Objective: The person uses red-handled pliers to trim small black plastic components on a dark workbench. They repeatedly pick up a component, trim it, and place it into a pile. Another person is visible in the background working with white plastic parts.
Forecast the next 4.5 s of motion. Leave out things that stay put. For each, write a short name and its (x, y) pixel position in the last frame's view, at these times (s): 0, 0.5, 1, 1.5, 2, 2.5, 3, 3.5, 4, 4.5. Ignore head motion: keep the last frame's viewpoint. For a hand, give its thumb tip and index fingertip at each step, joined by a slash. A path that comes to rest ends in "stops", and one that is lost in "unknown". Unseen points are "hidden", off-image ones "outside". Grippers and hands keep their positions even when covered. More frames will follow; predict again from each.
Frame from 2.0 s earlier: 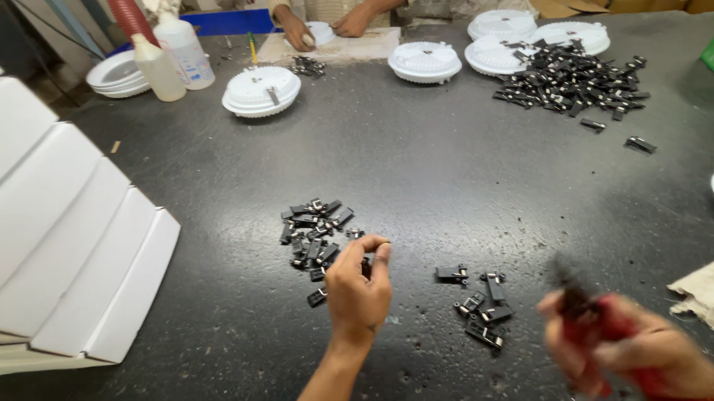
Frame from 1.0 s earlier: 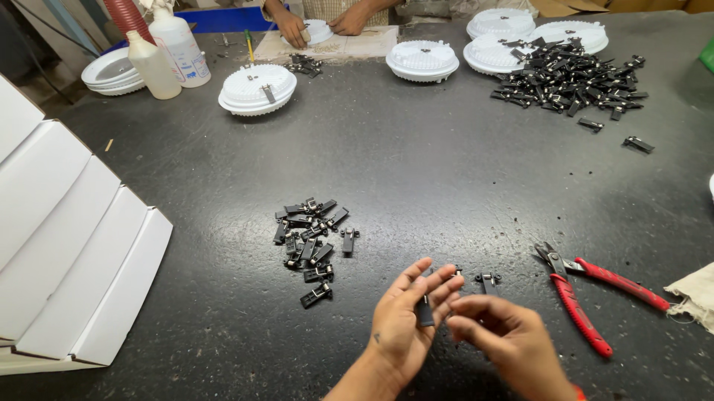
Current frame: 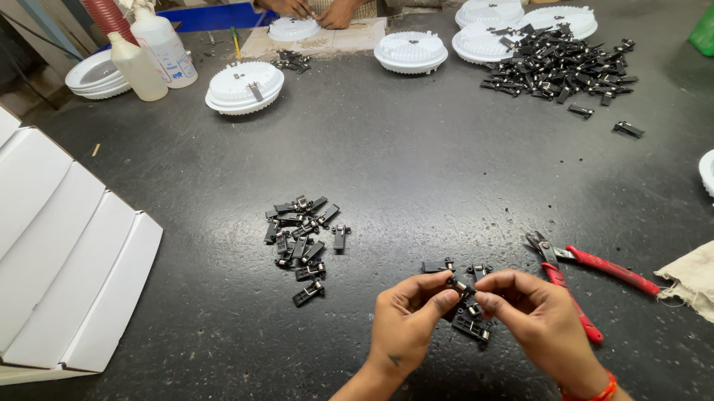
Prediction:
black plastic spring clip: (459, 292) (462, 295) (469, 298) (444, 282) (449, 300) (452, 295) (457, 296) (326, 224) (333, 215) (333, 215)
black plastic spring clip: (437, 266) (437, 266) (437, 266) (437, 266) (437, 266) (437, 266) (437, 266) (437, 266) (448, 286) (441, 313)
left hand: (452, 295)/(452, 276) (456, 301)/(455, 281) (476, 321)/(475, 303) (443, 293)/(443, 275) (441, 291)/(446, 276) (447, 298)/(449, 280) (453, 306)/(448, 286) (382, 246)/(385, 234) (444, 297)/(443, 273) (445, 296)/(451, 287)
right hand: (485, 300)/(478, 287) (487, 299)/(481, 291) (484, 295)/(497, 297) (525, 263)/(519, 252) (478, 295)/(470, 283) (481, 300)/(474, 290) (479, 296)/(471, 289) (518, 257)/(501, 254) (462, 302)/(458, 304) (456, 313)/(449, 317)

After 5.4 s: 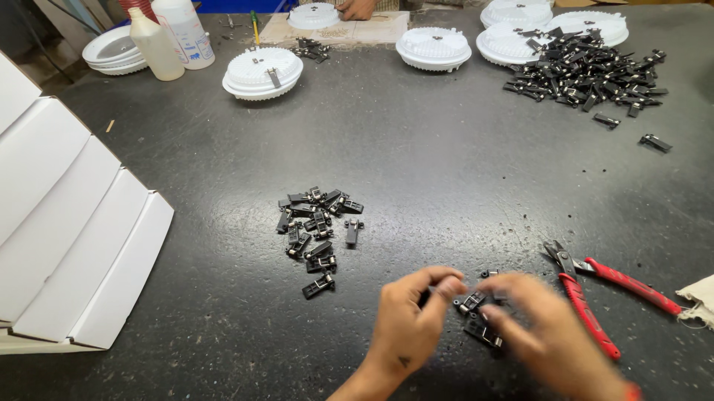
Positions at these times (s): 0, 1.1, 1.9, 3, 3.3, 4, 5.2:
red-handled pliers: (581, 278) (484, 308) (482, 313) (483, 313) (490, 316) (488, 322) (563, 276)
black plastic spring clip: (425, 296) (410, 288) (413, 293) (411, 292) (403, 286) (404, 294) (425, 311)
left hand: (450, 283)/(458, 279) (443, 278)/(449, 272) (444, 280)/(450, 275) (445, 280)/(451, 275) (440, 280)/(447, 275) (445, 299)/(450, 293) (415, 269)/(420, 257)
right hand: (494, 319)/(488, 296) (480, 324)/(470, 273) (466, 326)/(468, 271) (472, 325)/(469, 280) (468, 328)/(470, 273) (479, 327)/(471, 287) (456, 323)/(456, 310)

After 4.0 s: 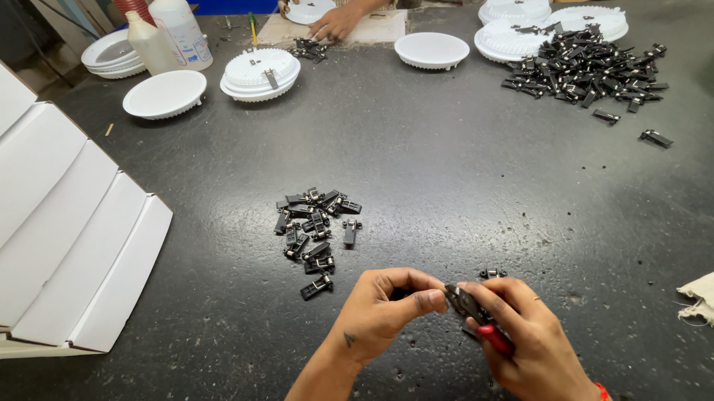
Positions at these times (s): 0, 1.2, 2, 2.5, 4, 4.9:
red-handled pliers: (483, 322) (559, 274) stops
black plastic spring clip: (398, 294) (421, 311) (470, 298) (485, 304) (318, 241) (318, 241)
left hand: (439, 299)/(444, 293) (410, 269)/(416, 256) (460, 293)/(460, 271) (479, 314)/(476, 293) (473, 298)/(460, 288) (372, 237)/(389, 249)
right hand: (475, 326)/(466, 286) (452, 323)/(452, 310) (497, 307)/(489, 292) (507, 307)/(495, 298) (457, 327)/(454, 312) (497, 315)/(482, 327)

